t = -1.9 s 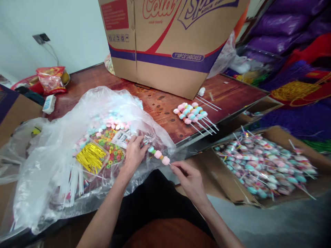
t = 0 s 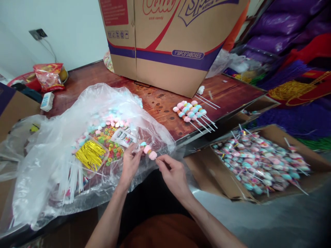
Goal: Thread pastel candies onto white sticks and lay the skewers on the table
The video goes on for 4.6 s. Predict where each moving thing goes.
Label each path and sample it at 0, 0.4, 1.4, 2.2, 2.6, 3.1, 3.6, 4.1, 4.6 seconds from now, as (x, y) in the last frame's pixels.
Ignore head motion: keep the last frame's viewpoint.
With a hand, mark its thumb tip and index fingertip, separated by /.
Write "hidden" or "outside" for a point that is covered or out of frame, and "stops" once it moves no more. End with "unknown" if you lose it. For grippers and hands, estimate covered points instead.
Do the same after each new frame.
pastel candy skewer: (150, 152) (150, 149) (150, 139) (153, 138) (160, 153) (160, 159) (159, 161) (157, 161) (151, 160)
clear printed candy wrapper: (138, 149) (132, 152) (141, 157) (140, 155) (131, 149) (134, 150) (137, 153) (138, 153) (141, 155)
left hand: (145, 147)/(144, 144) (123, 140)/(132, 138) (133, 153)/(131, 154) (125, 149)/(126, 153) (119, 146)/(120, 150) (119, 145)/(123, 152) (122, 144)/(126, 151) (126, 143)/(129, 152) (126, 145)/(129, 150)
right hand: (158, 159)/(157, 165) (157, 157)/(157, 162) (147, 152)/(152, 162) (154, 147)/(156, 161) (172, 162)/(167, 169) (175, 168)/(173, 175) (173, 166)/(172, 174) (173, 167)/(170, 170) (164, 170)/(160, 173)

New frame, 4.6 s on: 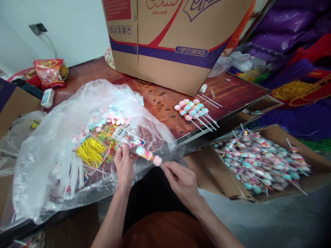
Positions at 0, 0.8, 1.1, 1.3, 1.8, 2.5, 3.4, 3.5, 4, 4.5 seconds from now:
pastel candy skewer: (152, 157) (137, 154) (131, 153) (125, 151) (96, 156) (50, 178) (78, 160) (90, 156) (115, 148) (134, 147)
clear printed candy wrapper: (142, 152) (134, 152) (129, 153) (124, 151) (96, 155) (49, 176) (78, 158) (90, 154) (115, 146) (135, 145)
gold twist tie: hidden hidden hidden hidden hidden hidden (85, 169) (88, 171) (107, 160) (132, 158)
left hand: (127, 142)/(130, 147) (130, 145)/(134, 148) (133, 152)/(137, 151) (129, 154)/(134, 153) (105, 165)/(112, 157) (58, 186)/(63, 188) (80, 168)/(80, 171) (89, 167)/(89, 169) (111, 160)/(111, 165) (131, 156)/(133, 160)
right hand: (164, 167)/(160, 171) (156, 167)/(156, 178) (148, 170)/(149, 178) (141, 170)/(142, 177) (110, 167)/(115, 174) (99, 156)/(98, 152) (90, 170)/(93, 172) (95, 170)/(100, 173) (117, 160)/(121, 164) (137, 157)/(139, 162)

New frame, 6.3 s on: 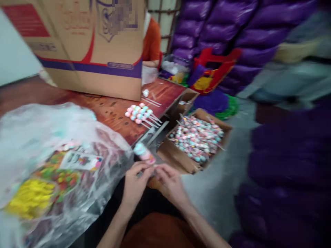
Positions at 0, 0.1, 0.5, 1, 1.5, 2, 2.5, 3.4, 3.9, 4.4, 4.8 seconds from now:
pastel candy skewer: (146, 155) (172, 140) hidden hidden hidden hidden hidden hidden hidden hidden hidden
pastel candy skewer: (138, 114) (138, 114) (138, 114) (138, 114) (138, 114) (138, 114) (138, 114) (112, 163) (113, 167) (113, 167) (108, 169)
clear printed candy wrapper: (146, 154) (171, 139) hidden hidden hidden hidden hidden hidden hidden hidden hidden
clear printed candy wrapper: hidden hidden (82, 159) (83, 170) (91, 175) (105, 164) (89, 164) (80, 173) (84, 174) (89, 175) (92, 172)
left hand: (147, 167)/(148, 167) (130, 161)/(133, 162) (87, 161)/(88, 162) (84, 172)/(82, 175) (89, 171)/(91, 172) (95, 165)/(94, 169) (81, 161)/(79, 173) (62, 177)/(68, 184) (66, 177)/(71, 180) (72, 174)/(76, 178) (73, 173)/(78, 174)
right hand: (158, 166)/(156, 171) (173, 155)/(173, 159) (156, 151)/(156, 150) (90, 171)/(89, 174) (99, 166)/(106, 174) (116, 152)/(124, 164) (143, 119)/(144, 121) (129, 163)/(126, 168) (130, 164)/(127, 169) (129, 164)/(127, 168) (122, 168)/(121, 173)

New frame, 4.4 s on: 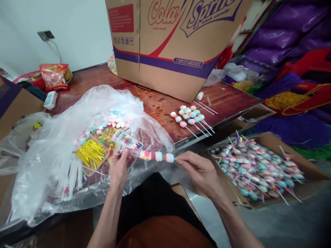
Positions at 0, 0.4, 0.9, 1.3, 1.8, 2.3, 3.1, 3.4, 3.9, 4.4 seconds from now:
pastel candy skewer: (156, 156) (151, 156) (145, 155) (133, 152) (118, 151) (83, 166) (52, 176) (60, 170) (91, 158) (112, 150)
clear printed candy wrapper: (138, 154) (141, 153) (142, 154) (133, 152) (118, 151) (79, 165) (48, 175) (56, 169) (89, 157) (111, 148)
gold twist tie: hidden hidden hidden hidden hidden hidden hidden hidden (85, 176) (107, 165)
left hand: (128, 148)/(127, 151) (129, 147)/(129, 149) (133, 148)/(134, 148) (139, 151)/(142, 151) (127, 156)/(135, 157) (89, 176)/(99, 168) (58, 185)/(65, 187) (60, 181)/(70, 185) (87, 173)/(87, 174) (108, 163)/(110, 166)
right hand: (179, 160)/(175, 164) (171, 162)/(168, 165) (163, 162)/(161, 166) (152, 163)/(147, 166) (135, 171)/(137, 179) (95, 173)/(102, 185) (95, 153)/(97, 154) (96, 153)/(94, 154) (92, 174)/(93, 177) (116, 166)/(118, 169)

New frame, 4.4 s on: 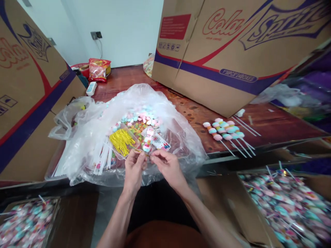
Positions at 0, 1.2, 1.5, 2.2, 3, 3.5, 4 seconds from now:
pastel candy skewer: (148, 141) (171, 145) (174, 146) (217, 158) hidden hidden hidden
clear printed candy wrapper: (148, 139) (171, 143) (174, 144) (217, 156) hidden hidden hidden
clear printed candy wrapper: hidden hidden hidden hidden (157, 136) (159, 140) (176, 152)
gold twist tie: (142, 153) (172, 160) (176, 164) (223, 176) hidden hidden hidden
left hand: (147, 152)/(144, 156) (172, 157)/(166, 158) (176, 159)/(169, 159) unknown
right hand: (151, 156)/(151, 160) (178, 160)/(172, 162) (180, 163)/(171, 163) (233, 179)/(218, 178) (223, 174)/(218, 173) (175, 158)/(171, 157) (181, 153)/(182, 158)

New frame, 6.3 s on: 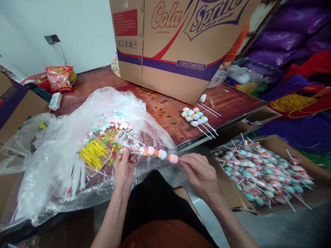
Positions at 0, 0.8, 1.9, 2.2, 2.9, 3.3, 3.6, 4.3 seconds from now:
pastel candy skewer: (161, 154) (157, 159) (140, 157) (128, 152) (59, 175) (55, 173) (66, 166) (71, 163)
clear printed candy wrapper: (137, 152) (143, 155) (138, 155) (128, 151) (55, 174) (53, 172) (64, 164) (69, 161)
left hand: (129, 147)/(127, 153) (134, 148)/(136, 151) (142, 154)/(144, 154) (134, 157)/(139, 157) (66, 186)/(75, 176) (65, 184)/(68, 185) (69, 178)/(75, 179) (73, 175)/(74, 176)
right hand: (182, 162)/(177, 163) (174, 164)/(171, 168) (155, 172)/(158, 182) (141, 172)/(144, 182) (93, 175)/(95, 183) (99, 157)/(99, 157) (99, 155)/(97, 154) (97, 151)/(95, 155)

